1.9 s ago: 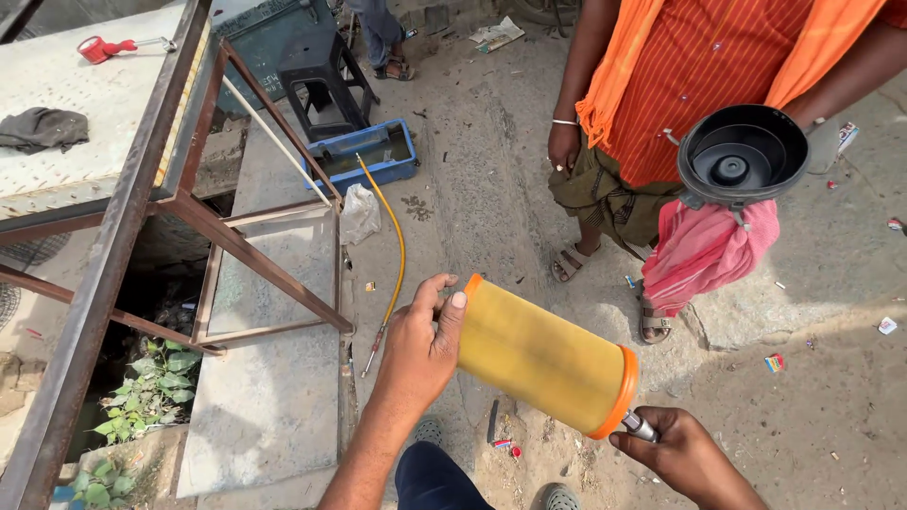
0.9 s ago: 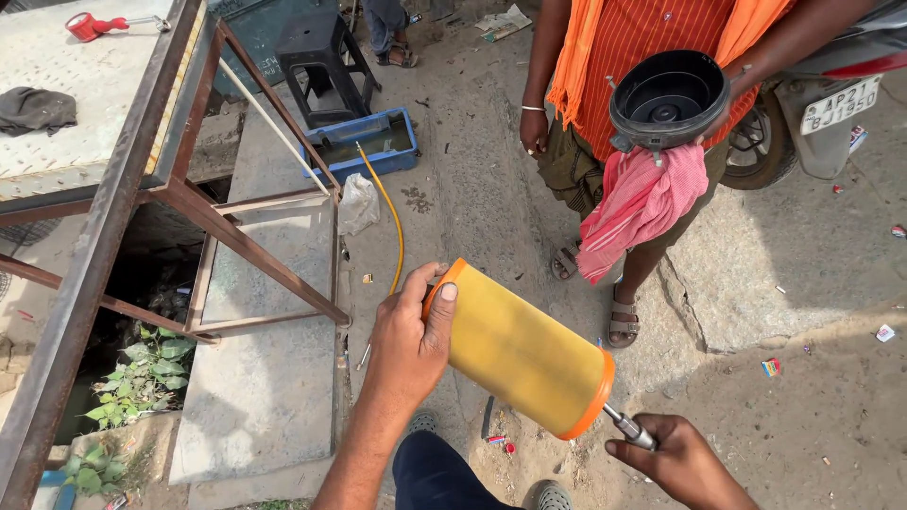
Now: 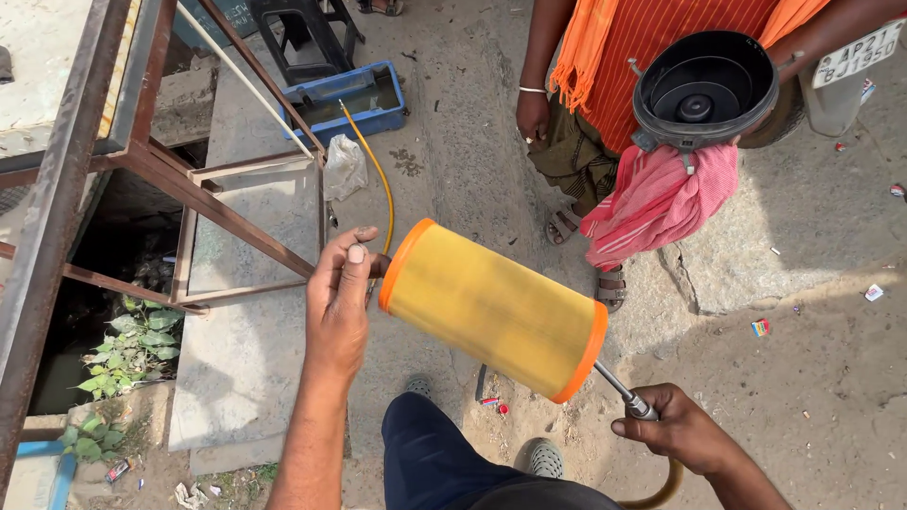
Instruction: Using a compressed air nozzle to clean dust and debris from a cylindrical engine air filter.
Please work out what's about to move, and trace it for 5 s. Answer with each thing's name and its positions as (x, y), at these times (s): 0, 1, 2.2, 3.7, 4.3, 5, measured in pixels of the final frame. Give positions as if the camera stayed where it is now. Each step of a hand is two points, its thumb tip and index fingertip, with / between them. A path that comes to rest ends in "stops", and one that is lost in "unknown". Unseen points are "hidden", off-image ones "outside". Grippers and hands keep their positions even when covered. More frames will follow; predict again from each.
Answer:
yellow cylindrical air filter: (493, 309) (511, 318) (530, 331) (476, 286) (488, 297) (497, 308)
metal air nozzle with hose: (628, 397) (635, 419) (625, 419) (590, 368) (573, 367) (623, 398)
left hand: (361, 250)/(379, 234) (433, 260)/(434, 245) (471, 274)/(456, 251) (388, 228)/(383, 209) (419, 238)/(409, 225) (399, 249)/(408, 237)
right hand: (615, 425)/(642, 431) (625, 449)/(642, 459) (609, 440)/(624, 449) (614, 384)/(605, 398) (585, 375)/(582, 391) (641, 414)/(633, 433)

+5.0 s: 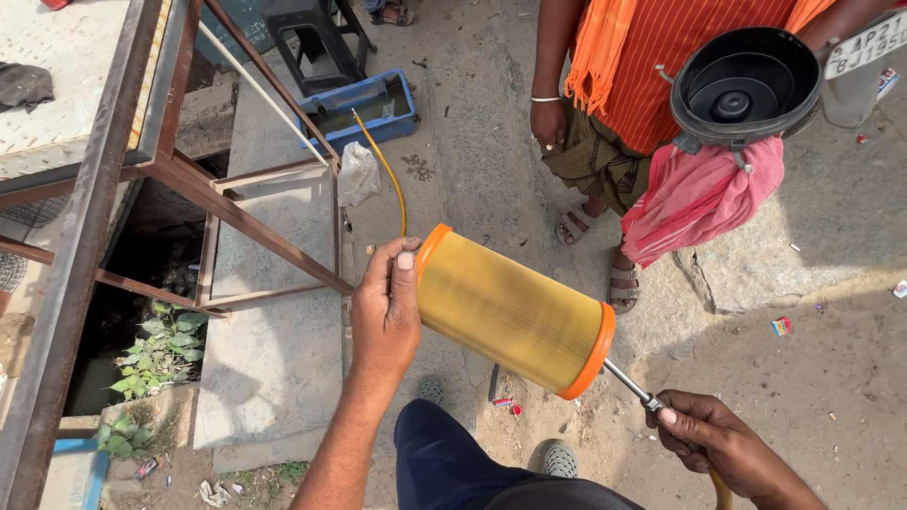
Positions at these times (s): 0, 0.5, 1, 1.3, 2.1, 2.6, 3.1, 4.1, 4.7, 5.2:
yellow cylindrical air filter: (510, 312) (536, 315) (469, 339) (524, 404) (513, 389) (513, 389) (512, 395) (549, 191) (596, 130) (560, 122)
metal air nozzle with hose: (643, 397) (607, 382) (680, 377) (646, 396) (646, 346) (635, 366) (627, 399) (708, 354) (759, 384) (754, 309)
black round filter housing cover: (744, 88) (744, 88) (744, 88) (744, 88) (744, 88) (744, 88) (744, 88) (744, 88) (744, 88) (692, 221)
left hand: (407, 256)/(416, 243) (478, 269)/(450, 238) (408, 302)/(443, 295) (462, 345)/(498, 352) (457, 355)/(490, 365) (471, 359)/(506, 367) (469, 353)/(507, 365) (524, 220)/(495, 192) (515, 152)/(530, 142) (625, 261)/(622, 257)
right hand: (664, 413)/(656, 432) (600, 384)/(591, 393) (676, 405)/(693, 420) (652, 411)/(666, 424) (630, 391)/(640, 404) (629, 403)/(630, 413) (634, 416)/(653, 429) (689, 394)/(714, 428) (768, 406)/(735, 458) (750, 340)/(765, 380)

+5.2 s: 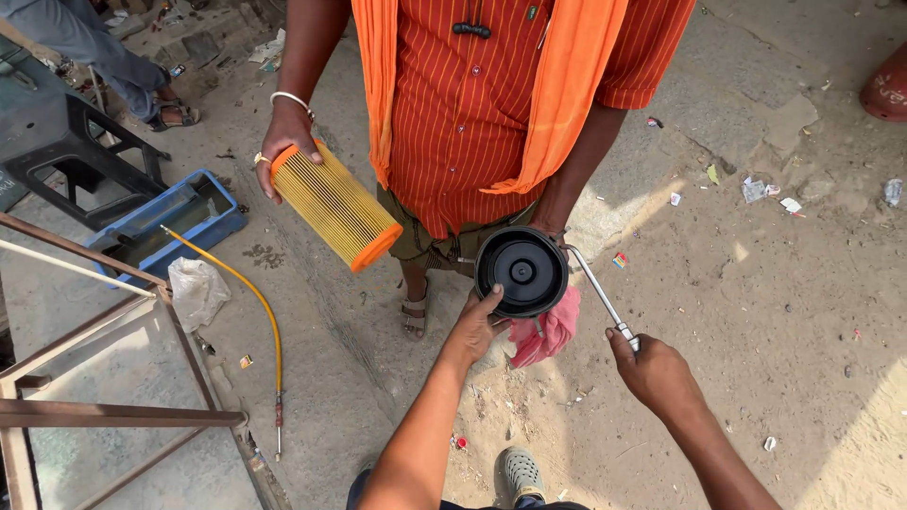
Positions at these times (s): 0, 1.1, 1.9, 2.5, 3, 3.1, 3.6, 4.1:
metal air nozzle with hose: (607, 305) (371, 386) (373, 350) (400, 311) (337, 300) (312, 336) (286, 312) (350, 315)
black round filter housing cover: (522, 271) (134, 384) (55, 364) (185, 264) (60, 264) (51, 277) (25, 299) (27, 287)
left hand: (491, 288)/(490, 279) (266, 349)/(274, 337) (227, 350)/(223, 345) (272, 310)/(277, 317) (223, 307)/(200, 308) (239, 306)/(187, 302) (254, 363)/(208, 277) (238, 280)/(245, 284)
right hand: (611, 336)/(632, 365) (393, 402)/(424, 394) (387, 379)/(419, 384) (415, 330)/(446, 331) (353, 332)/(389, 335) (331, 348)/(369, 347) (300, 330)/(338, 319) (372, 340)/(408, 342)

